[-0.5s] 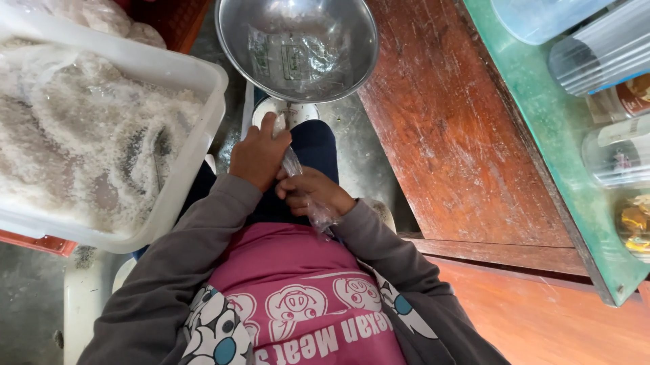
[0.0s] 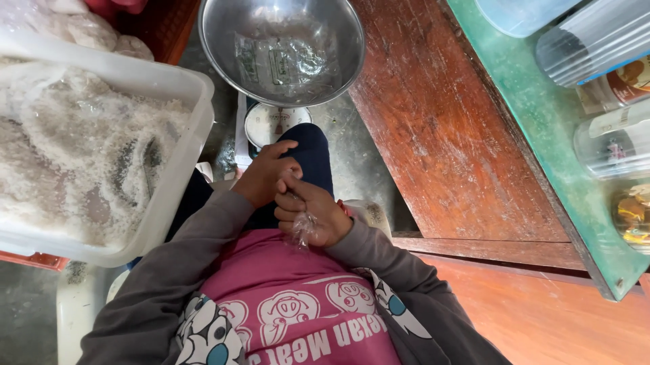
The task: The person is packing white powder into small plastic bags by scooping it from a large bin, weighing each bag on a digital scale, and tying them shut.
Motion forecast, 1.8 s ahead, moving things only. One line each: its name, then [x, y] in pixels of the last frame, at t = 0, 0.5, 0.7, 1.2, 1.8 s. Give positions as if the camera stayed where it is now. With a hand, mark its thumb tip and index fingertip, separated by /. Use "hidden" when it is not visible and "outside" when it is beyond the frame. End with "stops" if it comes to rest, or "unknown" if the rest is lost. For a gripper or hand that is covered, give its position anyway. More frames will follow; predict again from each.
small clear plastic bag of white powder: [291, 198] [285, 195] [271, 185] [297, 200] [325, 205]
left hand: [298, 183]/[295, 171] [276, 182]/[282, 178] [257, 178]/[263, 175] [287, 215]/[279, 224] [343, 233]/[331, 242]
right hand: [284, 173]/[278, 188] [282, 181]/[281, 201] [281, 182]/[279, 201] [323, 177]/[310, 175] [313, 184]/[304, 180]

